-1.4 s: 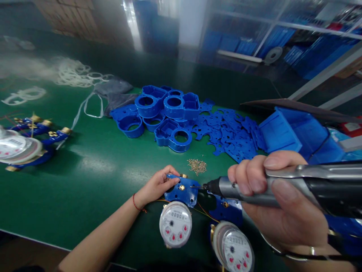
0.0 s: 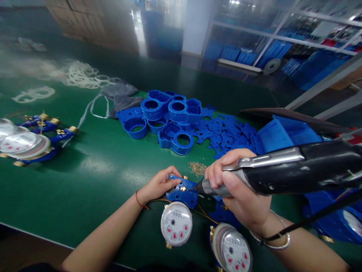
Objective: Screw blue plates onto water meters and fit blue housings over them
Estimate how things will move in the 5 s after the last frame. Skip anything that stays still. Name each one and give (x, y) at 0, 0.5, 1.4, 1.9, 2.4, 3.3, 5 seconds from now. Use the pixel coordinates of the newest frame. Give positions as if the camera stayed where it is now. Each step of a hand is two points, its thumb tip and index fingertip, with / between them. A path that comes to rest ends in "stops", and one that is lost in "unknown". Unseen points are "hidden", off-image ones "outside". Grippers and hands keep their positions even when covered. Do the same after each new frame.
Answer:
electric screwdriver: (269, 173) (256, 180) (246, 189) (248, 185) (260, 197) (269, 164) hidden
flat blue plate: (183, 192) (183, 193) (182, 203) (182, 203) (182, 203) (195, 196) (197, 189)
water meter with white dial: (176, 223) (176, 223) (180, 222) (180, 223) (179, 224) (187, 227) (209, 245)
left hand: (183, 181)/(179, 179) (181, 180)/(178, 175) (191, 227)/(196, 230) (191, 227)/(196, 230) (190, 227)/(197, 230) (198, 234)/(200, 238) (224, 179)/(227, 192)
right hand: (222, 172)/(225, 164) (207, 178)/(216, 169) (196, 183)/(203, 180) (196, 182)/(204, 175) (212, 189)/(214, 168) (250, 155)/(253, 154) unknown

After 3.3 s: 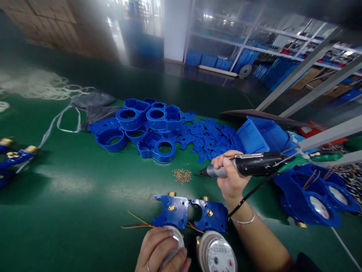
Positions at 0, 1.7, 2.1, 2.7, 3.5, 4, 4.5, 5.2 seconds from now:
electric screwdriver: (240, 165) hidden hidden (295, 216) (237, 209) (222, 208) (208, 208) (204, 203)
water meter with white dial: (169, 245) (182, 268) (182, 268) (171, 253) (165, 257) (166, 256) (166, 255) (167, 253)
small brass screw: hidden (199, 196) (200, 197) (193, 207) hidden hidden hidden hidden
left hand: (182, 250)/(183, 254) (199, 188)/(203, 201) (201, 188)/(198, 206) outside/(184, 254) (179, 261)/(187, 262) stops

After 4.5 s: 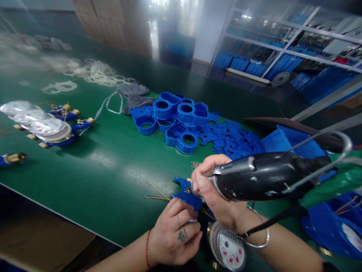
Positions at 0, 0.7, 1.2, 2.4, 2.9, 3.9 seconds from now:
electric screwdriver: (246, 178) (242, 176) (242, 184) (251, 176) (246, 175) (246, 175)
flat blue plate: (187, 193) (187, 193) (187, 193) (187, 193) (187, 193) (184, 186)
water meter with white dial: (185, 224) (185, 224) (185, 224) (182, 222) (182, 222) (173, 212)
water meter with blue plate: (228, 245) (228, 245) (228, 245) (228, 245) (225, 245) (262, 259)
left hand: (195, 229)/(203, 232) (196, 229)/(203, 231) (197, 230)/(204, 233) (163, 214)/(167, 210) (183, 238)/(191, 212) (179, 232)/(185, 207)
right hand: (194, 176)/(203, 171) (195, 176)/(202, 167) (193, 185)/(196, 169) (251, 168)/(256, 167) (211, 259)/(221, 218) (186, 231)/(184, 231)

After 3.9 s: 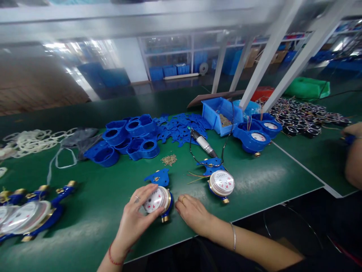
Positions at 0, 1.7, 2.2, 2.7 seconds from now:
flat blue plate: (158, 178) (178, 182) stops
water meter with white dial: (157, 200) (182, 202) stops
water meter with white dial: (33, 216) (31, 217) (60, 215) (104, 211)
left hand: (162, 206)/(158, 188) (47, 207)/(28, 204) unknown

